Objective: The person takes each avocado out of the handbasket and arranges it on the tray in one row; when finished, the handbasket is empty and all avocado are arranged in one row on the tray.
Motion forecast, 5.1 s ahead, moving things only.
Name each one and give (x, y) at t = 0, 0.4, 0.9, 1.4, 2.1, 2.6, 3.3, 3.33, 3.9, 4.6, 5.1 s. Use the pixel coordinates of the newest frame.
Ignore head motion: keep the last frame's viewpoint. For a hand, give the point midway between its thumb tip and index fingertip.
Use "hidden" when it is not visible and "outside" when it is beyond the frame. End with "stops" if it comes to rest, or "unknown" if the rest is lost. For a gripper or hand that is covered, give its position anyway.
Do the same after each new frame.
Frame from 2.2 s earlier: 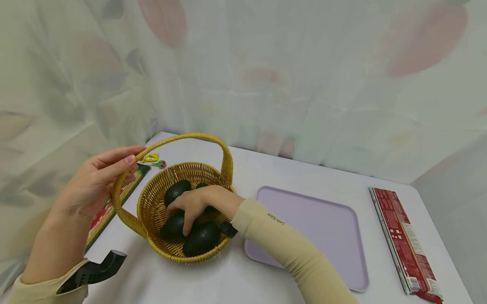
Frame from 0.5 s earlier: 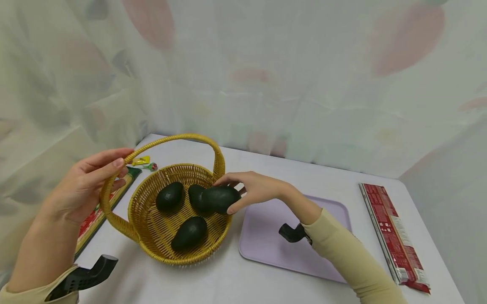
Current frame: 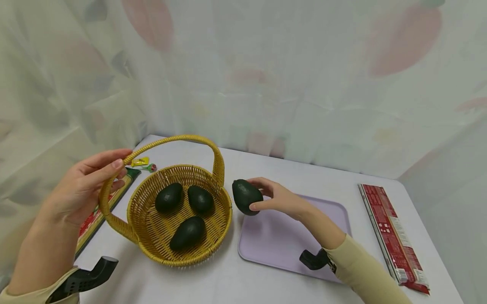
dark green avocado: (247, 197) (263, 201) (263, 207) (261, 207) (263, 208) (260, 208) stops
right hand: (241, 196) (258, 199) (260, 203) (256, 200) (256, 199) (254, 200) (253, 201) (253, 201) (261, 192) (246, 189) (217, 195)

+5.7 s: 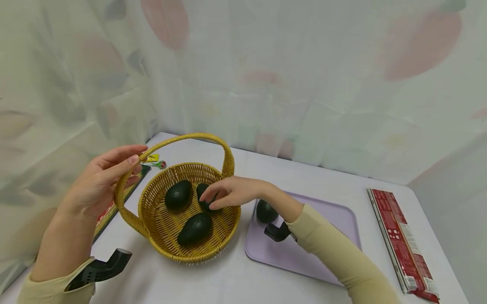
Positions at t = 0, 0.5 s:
right hand: (200, 206) (184, 215)

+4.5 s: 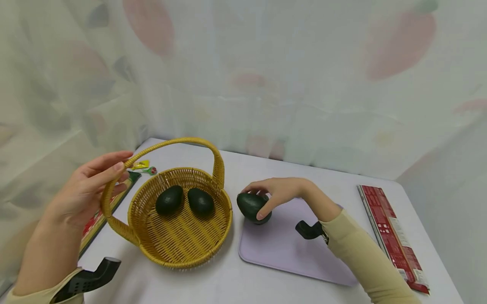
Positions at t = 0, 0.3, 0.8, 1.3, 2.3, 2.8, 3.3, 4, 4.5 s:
dark green avocado: (253, 206) (264, 206) (280, 206) (284, 210) (282, 213) (282, 213) (280, 210) stops
right hand: (244, 207) (254, 202) (272, 200) (281, 204) (278, 204) (280, 204) (276, 194) (220, 191) (191, 198)

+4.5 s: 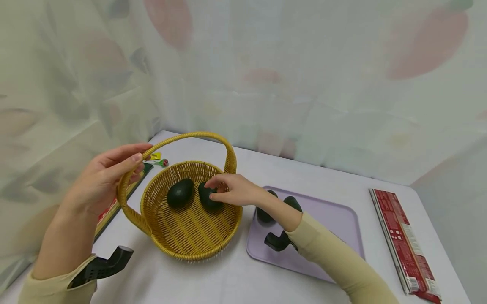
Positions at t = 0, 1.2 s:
right hand: (202, 193) (193, 203)

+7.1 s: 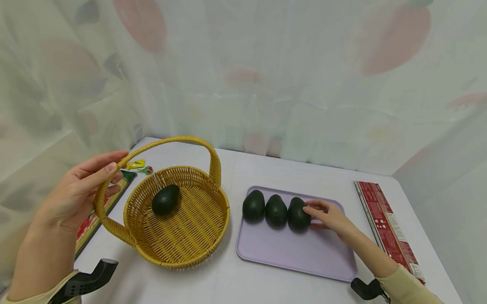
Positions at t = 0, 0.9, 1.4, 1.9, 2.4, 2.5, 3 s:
right hand: (301, 207) (299, 196) (267, 195) (227, 196) (189, 194) (181, 194) (161, 190)

